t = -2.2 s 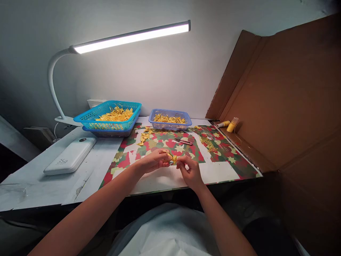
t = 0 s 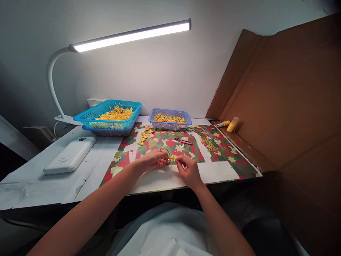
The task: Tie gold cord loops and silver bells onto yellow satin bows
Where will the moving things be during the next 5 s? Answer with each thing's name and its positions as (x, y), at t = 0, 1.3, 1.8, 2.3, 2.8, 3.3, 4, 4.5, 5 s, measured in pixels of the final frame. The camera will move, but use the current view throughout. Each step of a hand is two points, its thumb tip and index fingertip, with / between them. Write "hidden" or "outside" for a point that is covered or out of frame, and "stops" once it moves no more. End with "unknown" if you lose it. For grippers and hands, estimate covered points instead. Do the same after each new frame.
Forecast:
left hand: (172, 158)/(163, 155) (171, 158)/(168, 157) (172, 157)/(167, 158) (173, 156)/(169, 158) (173, 157)/(171, 158) (174, 154)/(170, 154) (177, 154)/(170, 155) (175, 154)/(171, 155) (176, 156)/(172, 157)
right hand: (177, 161)/(175, 164) (174, 160)/(174, 163) (174, 160)/(174, 162) (175, 161)/(174, 164) (175, 160)/(175, 163) (176, 157)/(175, 158) stops

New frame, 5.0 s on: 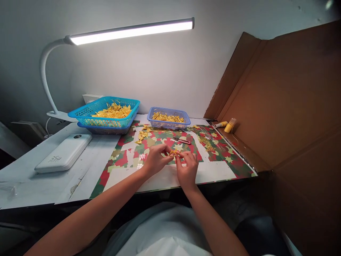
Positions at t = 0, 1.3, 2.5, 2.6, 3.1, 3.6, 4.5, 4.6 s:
yellow satin bow with gold cord and silver bell: (174, 153) (165, 144) (166, 144) (165, 144) (170, 151) stops
left hand: (175, 155)/(171, 157) (167, 145)/(162, 148) (168, 145)/(162, 143) (168, 145)/(164, 141) (170, 151)/(168, 150) stops
right hand: (177, 155)/(175, 156) (201, 126)/(200, 130) (233, 126)/(232, 126) (217, 131)/(215, 128) (172, 153)/(172, 157) (174, 155)/(174, 159) stops

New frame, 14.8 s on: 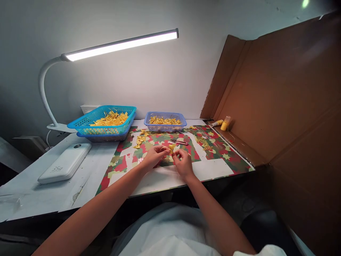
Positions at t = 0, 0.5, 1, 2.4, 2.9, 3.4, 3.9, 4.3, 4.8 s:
yellow satin bow with gold cord and silver bell: (172, 149) (168, 148) (167, 151) (167, 151) (167, 151) (165, 151) (165, 151) (158, 151) (159, 147)
left hand: (171, 151)/(168, 153) (169, 150)/(165, 154) (168, 153)/(166, 156) (167, 152)/(165, 156) (166, 151)/(163, 155) (164, 152)/(163, 155) (165, 153)/(161, 156) (161, 148)/(155, 147) (148, 118)/(152, 129)
right hand: (173, 153)/(174, 159) (175, 154)/(173, 153) (169, 150)/(167, 150) (169, 150)/(168, 150) (185, 142)/(183, 144) (208, 126)/(207, 129) (212, 116)/(211, 120) (188, 113)/(189, 116) (169, 112)/(170, 115)

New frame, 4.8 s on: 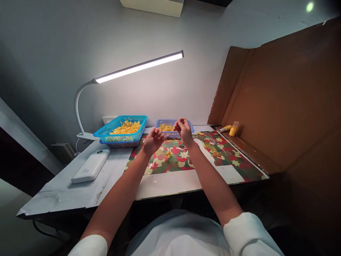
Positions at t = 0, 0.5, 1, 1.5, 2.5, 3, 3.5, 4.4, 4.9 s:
left hand: (158, 127)/(162, 136) (175, 147)/(174, 149) (168, 139)/(170, 140) (171, 144)/(172, 144) (170, 147)/(171, 147) (178, 150)/(177, 152) (177, 145)/(178, 145) (176, 149)/(179, 147) (179, 151)/(178, 150)
right hand: (177, 121)/(178, 123) (171, 137)/(171, 139) (169, 142)/(166, 142) (169, 145)/(165, 144) (175, 146)/(175, 148) (181, 140)/(180, 143) (186, 137)/(185, 139) (185, 136)/(184, 138) (189, 136)/(187, 138)

